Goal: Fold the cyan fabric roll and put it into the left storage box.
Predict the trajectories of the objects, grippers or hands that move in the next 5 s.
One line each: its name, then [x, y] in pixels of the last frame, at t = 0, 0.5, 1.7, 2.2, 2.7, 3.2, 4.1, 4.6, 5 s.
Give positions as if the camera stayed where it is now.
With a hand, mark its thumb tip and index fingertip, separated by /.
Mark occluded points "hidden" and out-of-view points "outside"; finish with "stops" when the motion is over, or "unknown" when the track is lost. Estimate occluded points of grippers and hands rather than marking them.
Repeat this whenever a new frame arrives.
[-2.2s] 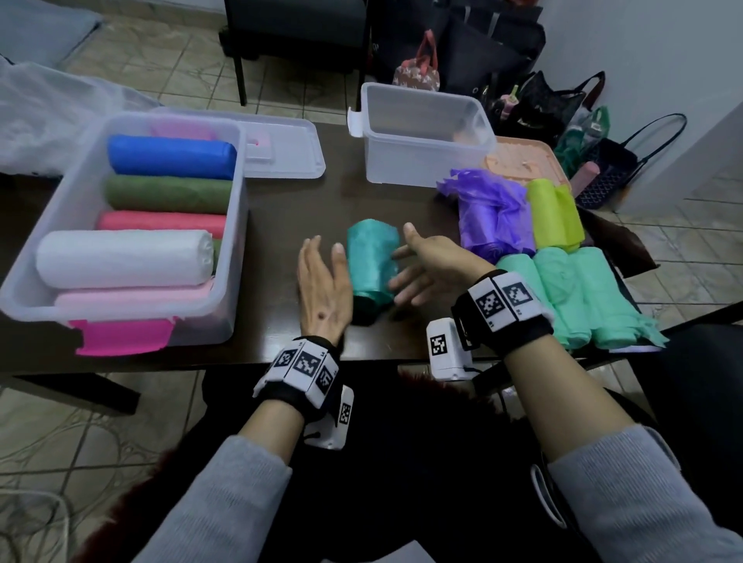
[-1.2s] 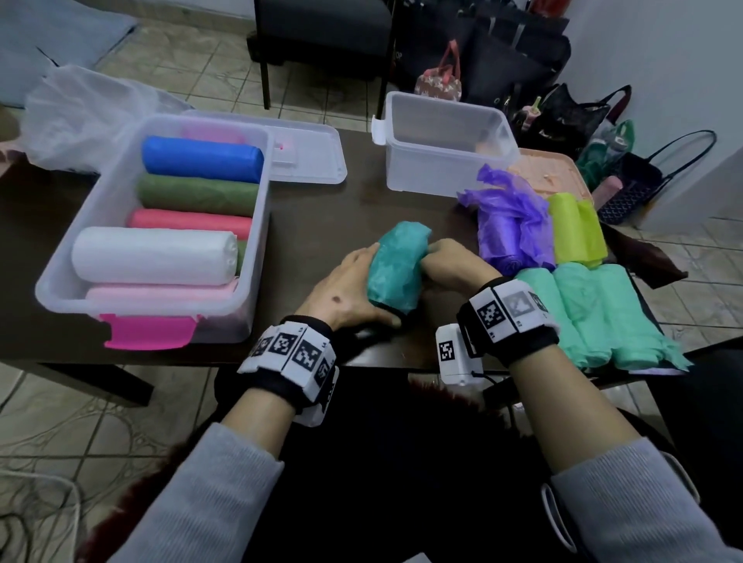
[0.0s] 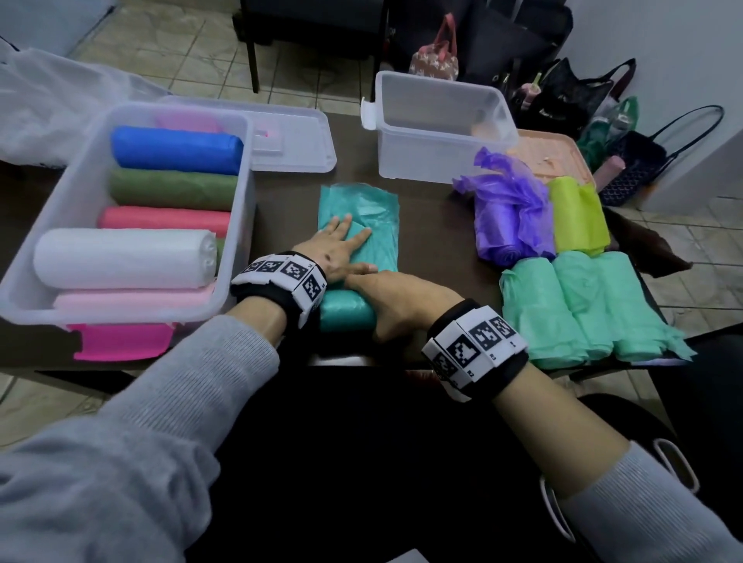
teal fabric roll: [358, 296] [355, 302] [358, 281] [360, 285] [357, 278] [367, 286] [369, 267] [372, 270] [379, 275]
left hand: [373, 267]/[367, 226] [375, 272]/[368, 229] [349, 318]/[353, 275] [355, 320]/[348, 281] [360, 277]/[358, 267] [376, 278]/[369, 275] [363, 284]/[369, 258] [365, 286]/[366, 261] [365, 300]/[368, 258]
right hand: [371, 331]/[342, 290] [362, 346]/[345, 313] [358, 292]/[367, 265] [381, 298]/[365, 273] [375, 294]/[362, 253] [395, 301]/[383, 276] [388, 277]/[379, 254] [372, 295]/[378, 270] [371, 279]/[380, 267]

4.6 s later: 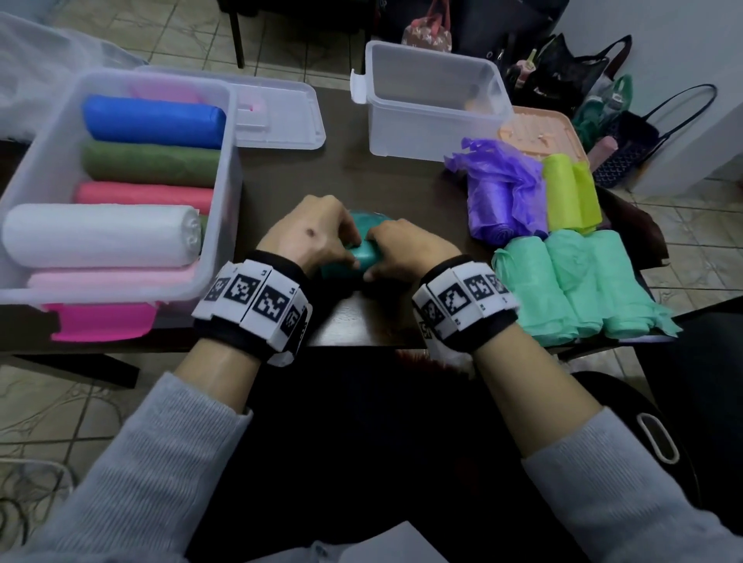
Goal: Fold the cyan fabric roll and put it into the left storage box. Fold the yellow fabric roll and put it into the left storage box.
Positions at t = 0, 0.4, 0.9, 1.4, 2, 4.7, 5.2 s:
teal fabric roll: [363, 250] [371, 255] [369, 261] [365, 260] [115, 121] [122, 187] [122, 187]
left hand: [356, 266]/[357, 240] [357, 279]/[359, 237] [349, 280]/[361, 239] [348, 277]/[365, 235] outside/[4, 195] [414, 272]/[392, 235] [415, 272]/[393, 236]
right hand: [363, 275]/[370, 249] [363, 258]/[372, 247] [351, 295]/[371, 256] [350, 284]/[365, 251] [104, 152]/[126, 115] [551, 203]/[577, 193] [568, 170]/[586, 174]

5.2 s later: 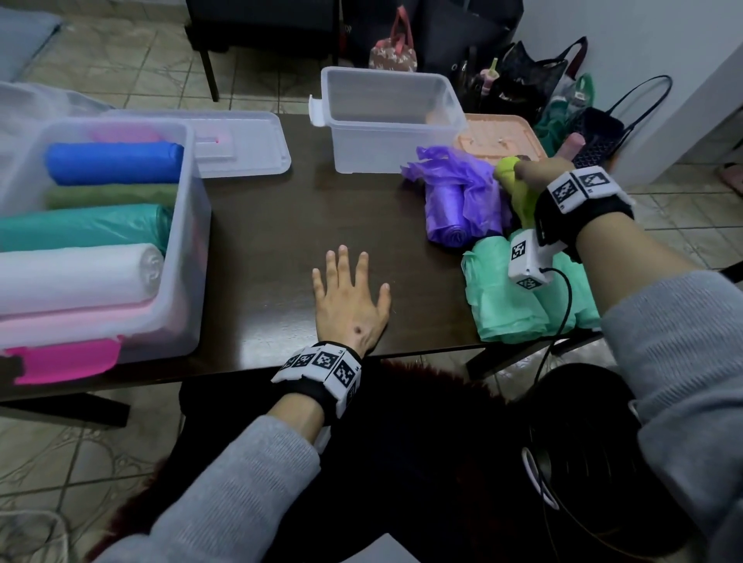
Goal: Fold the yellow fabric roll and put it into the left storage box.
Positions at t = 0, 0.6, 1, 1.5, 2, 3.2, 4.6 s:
yellow fabric roll: [518, 188] [327, 204] [309, 240] [325, 272] [322, 277] [314, 295] [316, 276]
left hand: [384, 282]/[361, 249] [300, 244]/[285, 229] [273, 213]/[282, 240] [327, 252]/[305, 254] [303, 215]/[295, 212] [323, 269]/[328, 224] [310, 305]/[313, 264]
right hand: [520, 170]/[539, 172] [346, 237]/[354, 183] [318, 256]/[322, 216] [337, 311]/[323, 261] [342, 316]/[320, 291] [318, 328]/[312, 277] [323, 288]/[325, 261]

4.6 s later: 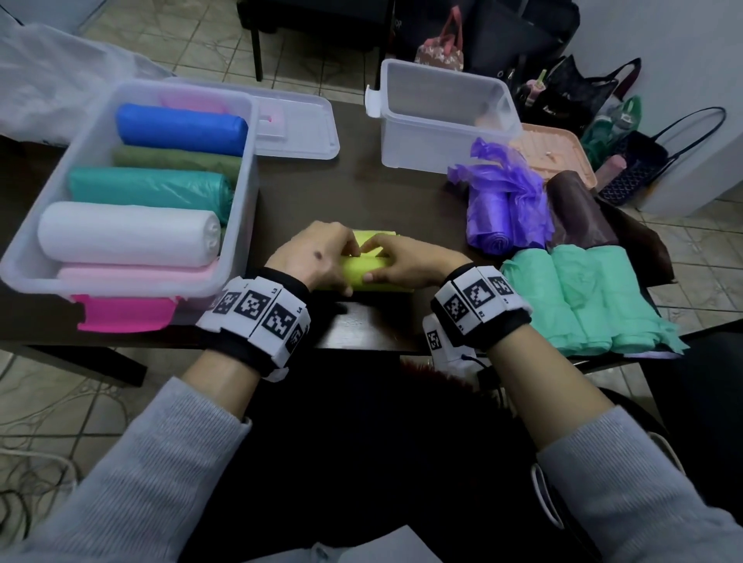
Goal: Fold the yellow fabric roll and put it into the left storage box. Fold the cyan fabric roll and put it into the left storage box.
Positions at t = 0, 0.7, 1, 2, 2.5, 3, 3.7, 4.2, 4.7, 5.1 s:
yellow fabric roll: [365, 265] [362, 262] [363, 267] [321, 144] [138, 125] [141, 161] [143, 162] [162, 163] stops
mint green fabric roll: [541, 298] [541, 298] [541, 298] [541, 298] [541, 298] [541, 298] [541, 298] [541, 298] [529, 290] [496, 299]
left hand: [349, 293]/[354, 253] [351, 276]/[350, 244] [349, 273]/[352, 247] [284, 104]/[277, 74] [78, 125]/[85, 159] [120, 137]/[79, 169] [121, 145]/[73, 151] [387, 164]/[367, 139] [383, 290]/[365, 248] [382, 289]/[364, 248]
right hand: [362, 278]/[365, 252] [361, 278]/[362, 250] [351, 303]/[362, 242] [309, 167]/[330, 155] [139, 147]/[158, 112] [139, 147]/[167, 163] [118, 161]/[134, 127] [400, 204]/[402, 186] [513, 268]/[543, 252] [481, 275]/[517, 252]

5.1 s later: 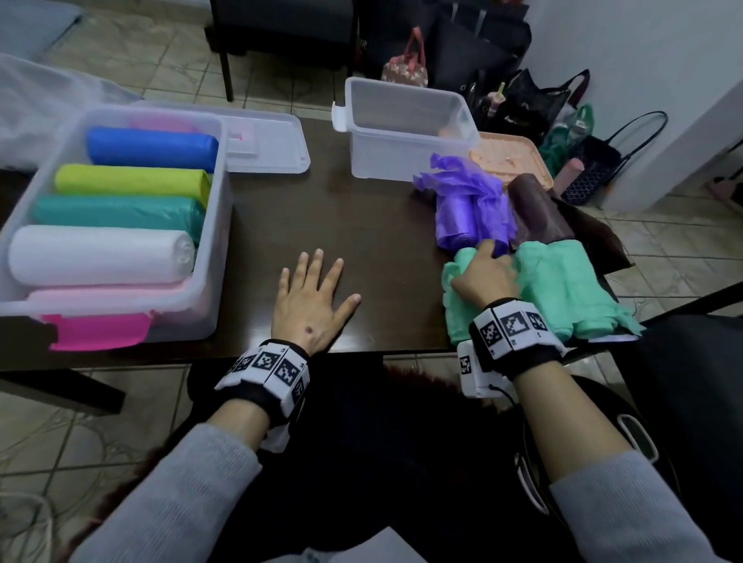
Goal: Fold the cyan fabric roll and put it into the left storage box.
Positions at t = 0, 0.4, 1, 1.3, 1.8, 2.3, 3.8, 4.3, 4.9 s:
mint green fabric roll: [464, 295] [374, 288] [373, 281] [361, 281] [358, 275] [354, 280] [353, 287] [349, 299] [342, 309]
left hand: [358, 293]/[339, 256] [351, 289]/[337, 257] [365, 307]/[374, 280] [316, 200]/[312, 213] [361, 303]/[366, 262] [302, 202]/[285, 213] [342, 180]/[312, 143] [365, 263]/[342, 219] [363, 264]/[340, 219]
right hand: [451, 274]/[483, 251] [368, 262]/[386, 236] [397, 261]/[371, 236] [401, 282]/[388, 247] [388, 287]/[353, 254] [388, 303]/[358, 259] [363, 320]/[343, 288] [358, 333]/[346, 299] [348, 341]/[331, 301]

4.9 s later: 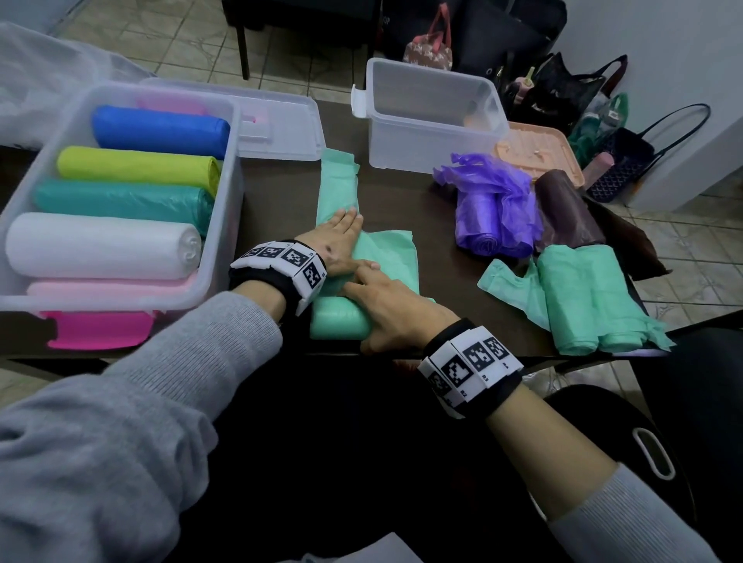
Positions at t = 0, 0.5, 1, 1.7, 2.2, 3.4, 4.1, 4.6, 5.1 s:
mint green fabric roll: [354, 311] [354, 305] [358, 287] [359, 271] [362, 278] [358, 272] [359, 275] [368, 270] [349, 269]
left hand: [377, 262]/[355, 213] [371, 251]/[355, 211] [357, 229]/[354, 217] [341, 286]/[351, 265] [349, 297]/[349, 258] [348, 300]/[354, 250] [348, 268]/[339, 258] [338, 289]/[349, 249] [339, 283]/[350, 247]
right hand: [359, 344]/[342, 300] [358, 333]/[342, 287] [356, 297]/[348, 275] [360, 295]/[360, 254] [368, 293]/[362, 266] [367, 293]/[364, 257] [356, 299]/[358, 259] [344, 294]/[358, 239] [335, 299]/[352, 258]

